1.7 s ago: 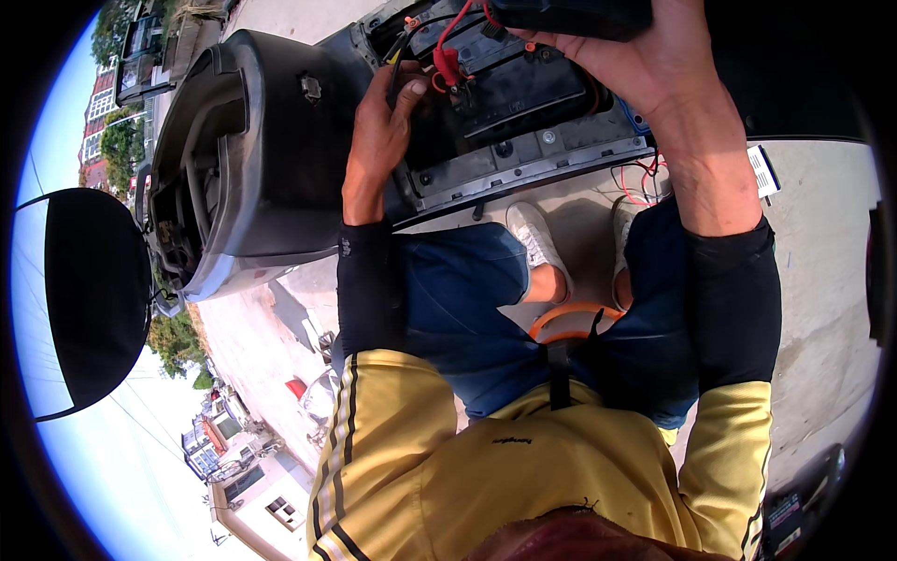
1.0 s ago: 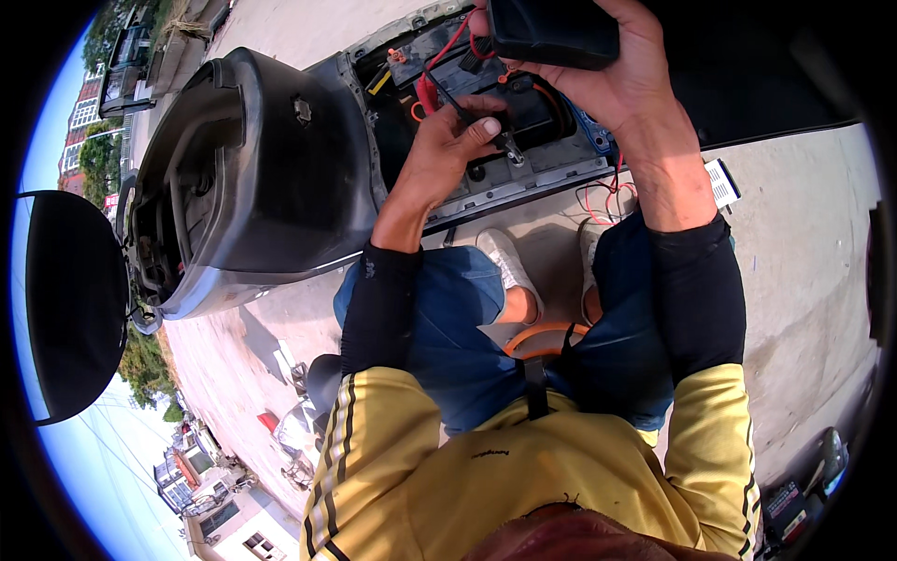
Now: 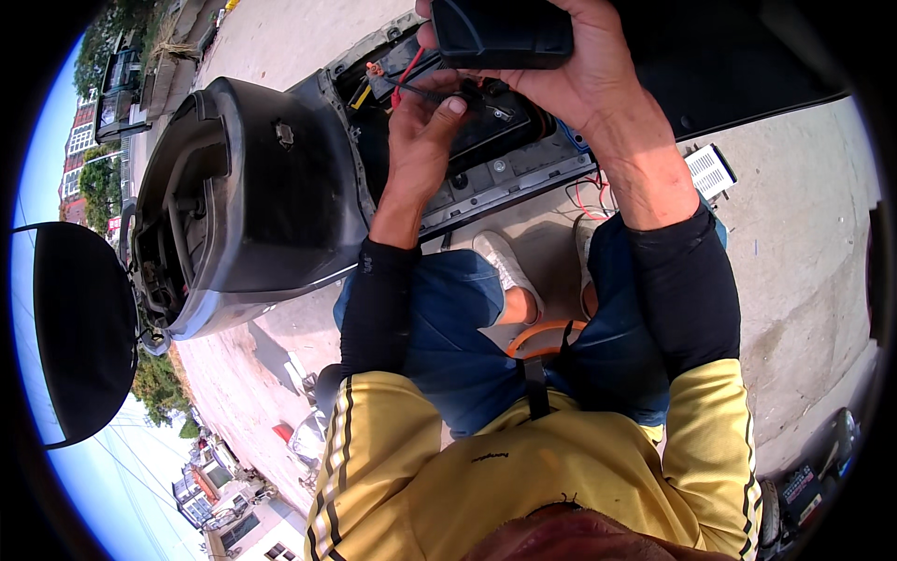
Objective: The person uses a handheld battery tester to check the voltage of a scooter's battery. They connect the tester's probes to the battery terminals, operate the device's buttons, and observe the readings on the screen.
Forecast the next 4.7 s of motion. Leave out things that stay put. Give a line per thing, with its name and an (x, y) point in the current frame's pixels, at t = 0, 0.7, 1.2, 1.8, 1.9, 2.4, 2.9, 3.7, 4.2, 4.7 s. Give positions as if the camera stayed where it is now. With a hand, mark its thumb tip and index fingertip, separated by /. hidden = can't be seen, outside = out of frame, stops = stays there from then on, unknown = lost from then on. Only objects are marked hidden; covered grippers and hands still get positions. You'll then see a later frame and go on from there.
black handheld battery tester: (502, 31) (504, 28) (499, 29) (497, 35) (497, 35) (491, 31) (460, 16) (411, 66) (380, 78) (385, 84)
black test clamp with lead: (476, 100) (452, 78) hidden hidden hidden hidden hidden hidden hidden hidden
left hand: (463, 100)/(454, 74) (468, 72)/(449, 58) (469, 66)/(469, 48) (468, 67)/(473, 47) (471, 68)/(475, 50) (481, 81)/(468, 43) (458, 103)/(441, 74) (326, 90)/(377, 53) (312, 95)/(343, 73) (323, 89)/(355, 63)
right hand: outside outside outside outside outside outside outside (442, 13)/(397, 49) (410, 48)/(388, 50) (401, 72)/(394, 41)

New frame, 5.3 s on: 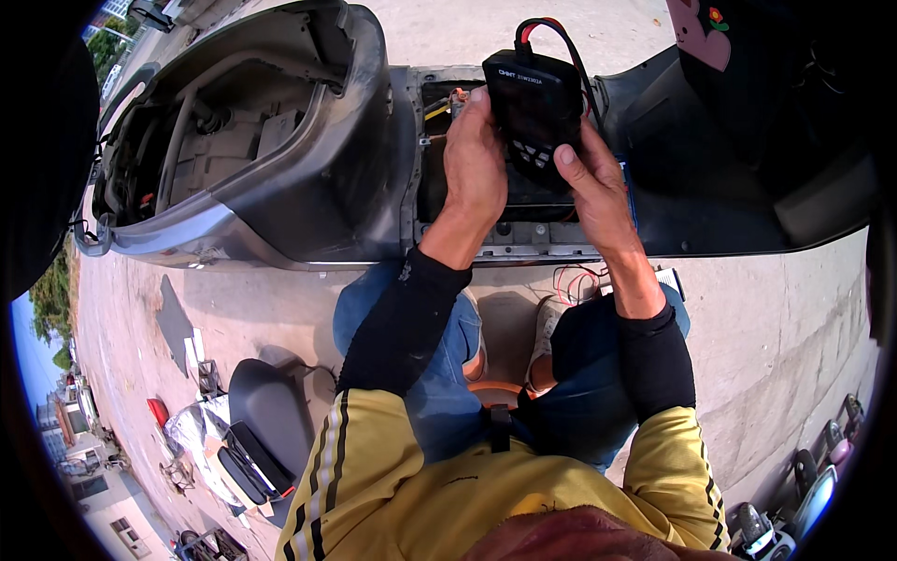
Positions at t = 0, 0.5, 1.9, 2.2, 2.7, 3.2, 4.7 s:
black handheld battery tester: (534, 115) (525, 119) (512, 148) stops
left hand: (476, 91)/(511, 83) (461, 81)/(506, 71) (474, 79)/(501, 77) (466, 79)/(499, 78) (458, 81)/(496, 80) (458, 82)/(496, 82) (445, 84)/(494, 87)
right hand: (558, 145)/(551, 103) (549, 151)/(552, 109) (544, 152)/(529, 135) (534, 159)/(527, 135) (522, 182)/(527, 135) (526, 180)/(529, 137) (522, 186)/(535, 136)

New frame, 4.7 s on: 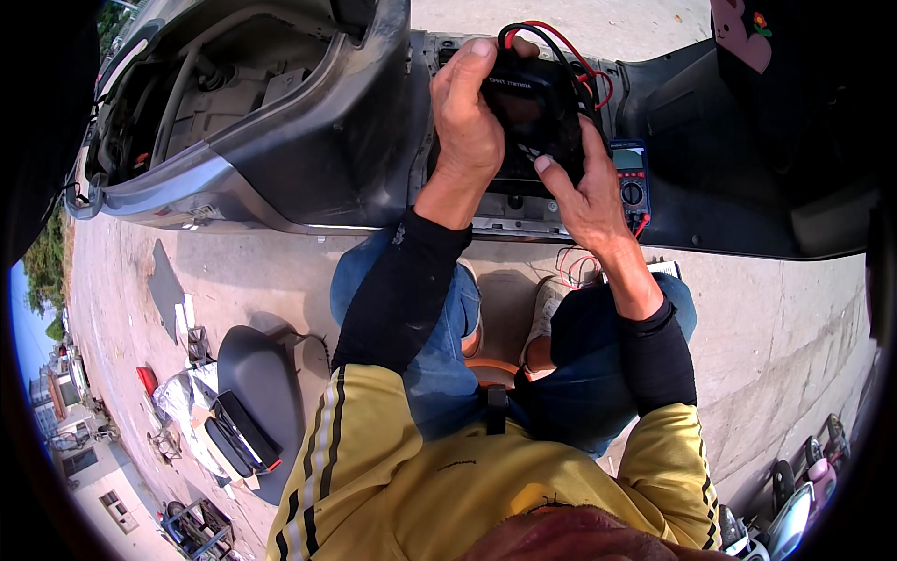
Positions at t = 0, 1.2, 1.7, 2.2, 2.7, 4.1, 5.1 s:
black handheld battery tester: (531, 119) (557, 127) (582, 135) (603, 128) (601, 128) stops
left hand: (475, 44)/(524, 54) (521, 59)/(563, 61) (552, 69)/(581, 51) (557, 72)/(581, 54) (559, 72)/(578, 55) (554, 73)/(574, 56) unknown
right hand: (543, 158)/(559, 110) (551, 168)/(567, 121) (573, 171)/(586, 129) (599, 161)/(614, 125) stops

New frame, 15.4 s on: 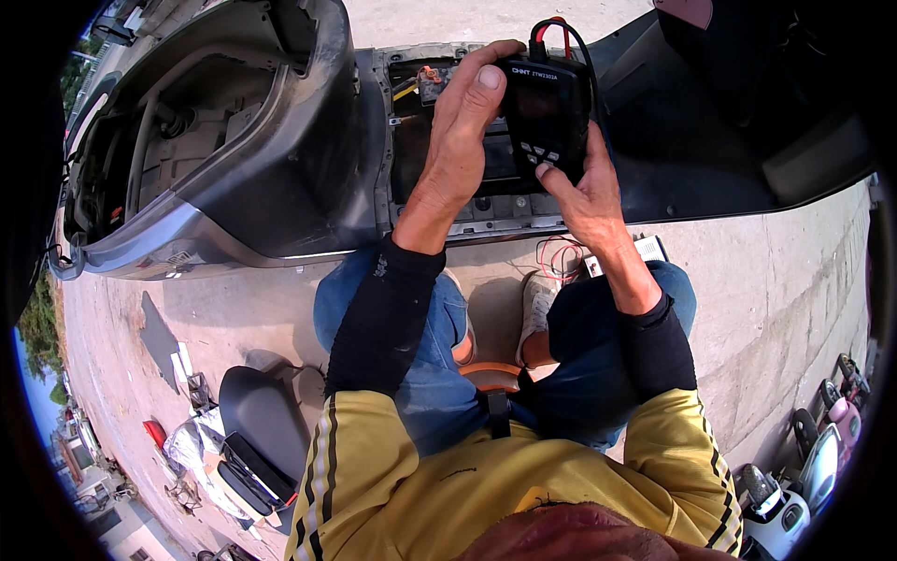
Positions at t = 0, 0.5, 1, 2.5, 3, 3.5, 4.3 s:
black handheld battery tester: (547, 115) (545, 114) (562, 111) (620, 94) (621, 98) (630, 86) (597, 82)
black test clamp with lead: hidden hidden hidden hidden hidden (528, 70) (429, 290)
red test clamp with lead: hidden hidden (467, 120) (442, 83) (529, 97) (505, 65) (442, 267)
right hand: (543, 168)/(556, 118) (540, 164)/(554, 117) (567, 135)/(562, 104) (651, 121)/(610, 79) (659, 119)/(615, 85) (680, 121)/(599, 72) (630, 81)/(550, 31)

